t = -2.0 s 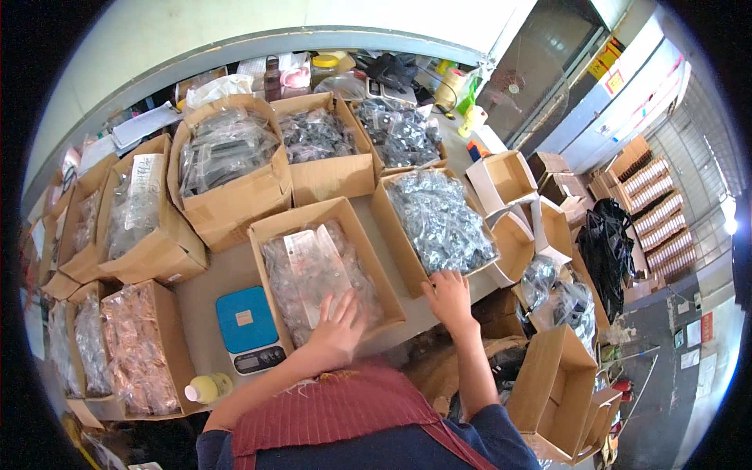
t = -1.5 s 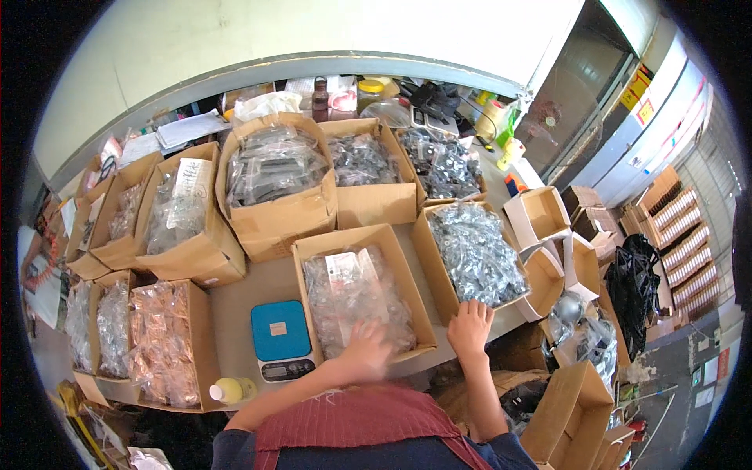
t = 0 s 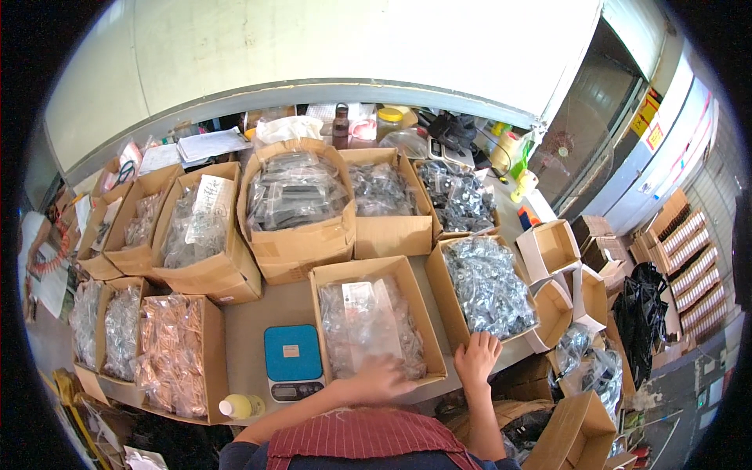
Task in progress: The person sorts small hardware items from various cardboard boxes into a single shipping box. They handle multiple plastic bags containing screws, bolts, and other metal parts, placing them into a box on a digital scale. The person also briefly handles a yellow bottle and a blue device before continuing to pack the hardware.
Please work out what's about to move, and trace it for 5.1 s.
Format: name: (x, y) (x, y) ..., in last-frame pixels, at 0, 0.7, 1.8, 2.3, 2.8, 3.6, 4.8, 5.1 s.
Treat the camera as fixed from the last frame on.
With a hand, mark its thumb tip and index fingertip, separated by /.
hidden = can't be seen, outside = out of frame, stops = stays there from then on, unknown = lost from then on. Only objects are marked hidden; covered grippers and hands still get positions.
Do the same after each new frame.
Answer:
left hand: (400, 389)/(409, 383) (404, 391)/(405, 378) (403, 374)/(408, 368) (346, 358)/(333, 324) (341, 392)/(329, 388) (333, 393)/(331, 391) (424, 232)/(419, 237) (430, 226)/(428, 234)
right hand: (464, 346)/(473, 342) (464, 346)/(474, 341) (466, 346)/(475, 341) (442, 308)/(447, 285) (395, 273)/(394, 252) (403, 286)/(406, 263) (485, 228)/(492, 218) (483, 229)/(486, 223)

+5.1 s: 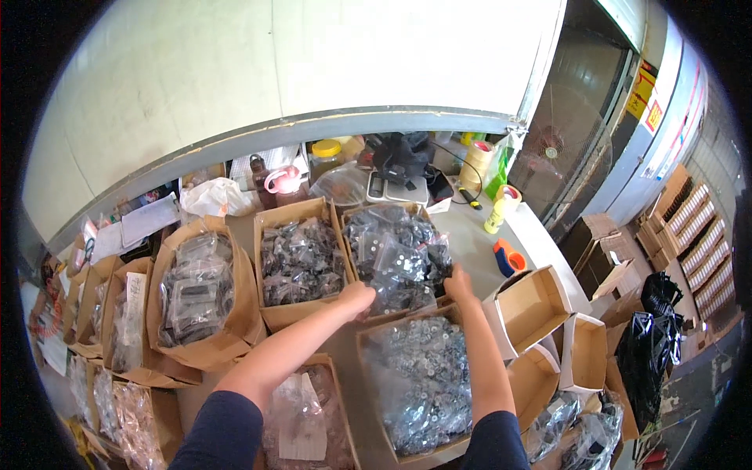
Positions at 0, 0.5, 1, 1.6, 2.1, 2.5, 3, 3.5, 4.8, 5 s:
cardboard box of bagged black parts with white dots: (397, 258) (407, 260) (408, 263) (413, 245) (370, 366) (363, 413) (351, 445) hidden hidden hidden
left hand: (368, 294)/(369, 302) (372, 296)/(365, 301) (379, 276)/(373, 277) (356, 256)/(345, 253) (297, 351)/(287, 341) (305, 392)/(305, 384) (295, 426)/(312, 413) outside unknown
right hand: (448, 278)/(453, 269) (463, 285)/(465, 279) (470, 289)/(468, 281) (479, 272)/(473, 257) (481, 380)/(476, 354) (469, 420)/(475, 385) (460, 436)/(457, 420) outside unknown

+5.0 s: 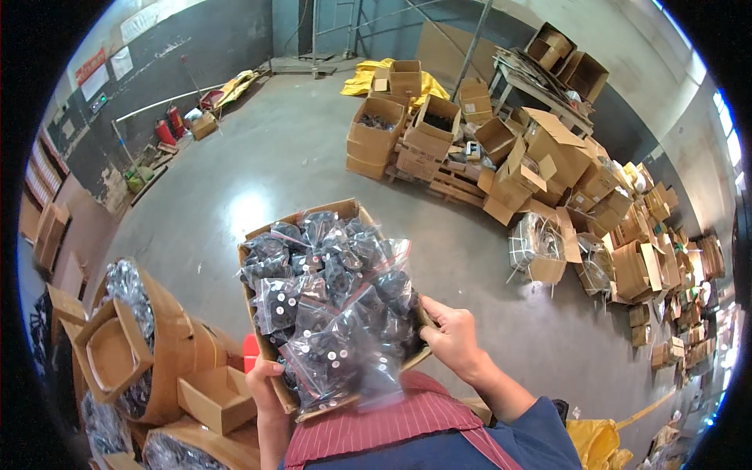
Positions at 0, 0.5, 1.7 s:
cardboard box of bagged black parts with white dots: (333, 305) (312, 154) (380, 109)
left hand: (275, 364)/(288, 330) (269, 180)/(281, 170) (357, 108)/(362, 109)
right hand: (430, 324)/(415, 291) (381, 177)/(372, 159) (398, 122)/(402, 116)

